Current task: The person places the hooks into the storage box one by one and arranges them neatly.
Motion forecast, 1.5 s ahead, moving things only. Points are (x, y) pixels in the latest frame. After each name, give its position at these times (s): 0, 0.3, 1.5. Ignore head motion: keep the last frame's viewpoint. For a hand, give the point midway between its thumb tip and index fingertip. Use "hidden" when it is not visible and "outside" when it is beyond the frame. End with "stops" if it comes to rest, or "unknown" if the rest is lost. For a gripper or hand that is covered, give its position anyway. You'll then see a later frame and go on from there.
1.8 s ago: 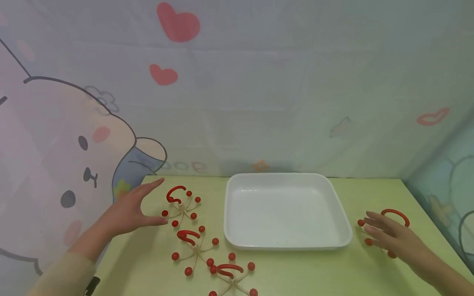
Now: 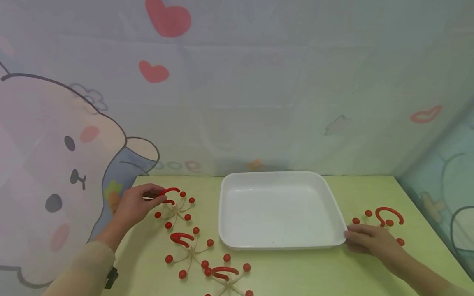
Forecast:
red and beige multi-prong hook: (176, 209) (175, 209) (195, 186)
left hand: (168, 193) (169, 193) (193, 166)

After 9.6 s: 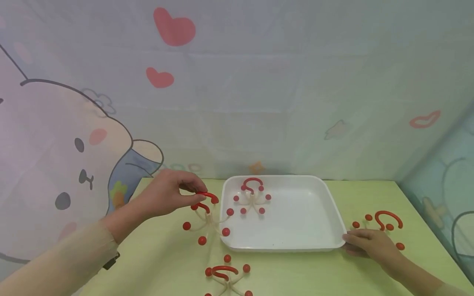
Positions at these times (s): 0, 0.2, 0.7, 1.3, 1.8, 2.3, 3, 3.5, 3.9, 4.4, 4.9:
red and beige multi-prong hook: (208, 218) (220, 214) (242, 210) (256, 213) (254, 223) stops
left hand: (205, 195) (217, 190) (242, 187) (255, 192) (254, 203) (255, 208) (251, 208) (232, 208) (222, 220) (222, 241) (223, 258)

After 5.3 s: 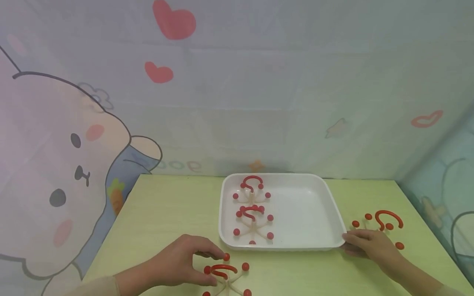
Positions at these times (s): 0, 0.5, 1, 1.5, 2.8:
red and beige multi-prong hook: (227, 280) (226, 279) (225, 279) (218, 275) (256, 201)
left hand: (223, 263) (223, 265) (221, 262) (218, 253) (257, 174)

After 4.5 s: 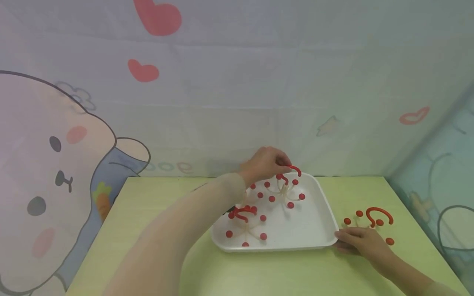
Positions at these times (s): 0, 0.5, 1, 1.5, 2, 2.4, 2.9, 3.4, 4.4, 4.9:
left hand: (286, 169) (284, 173) (282, 175) (281, 176) (277, 173) (261, 175) (235, 186) (217, 200) (212, 222) (215, 228)

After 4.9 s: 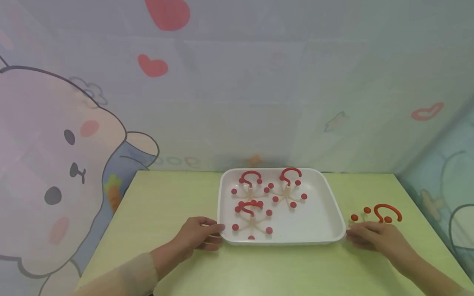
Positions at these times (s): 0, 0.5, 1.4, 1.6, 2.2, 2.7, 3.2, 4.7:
red and beige multi-prong hook: (377, 222) (377, 222) (377, 222) (377, 222) (377, 222) (377, 222) (375, 228) (357, 202)
right hand: (340, 223) (351, 211) (370, 193) (373, 195) (374, 205) (375, 207) (375, 206) (361, 178)

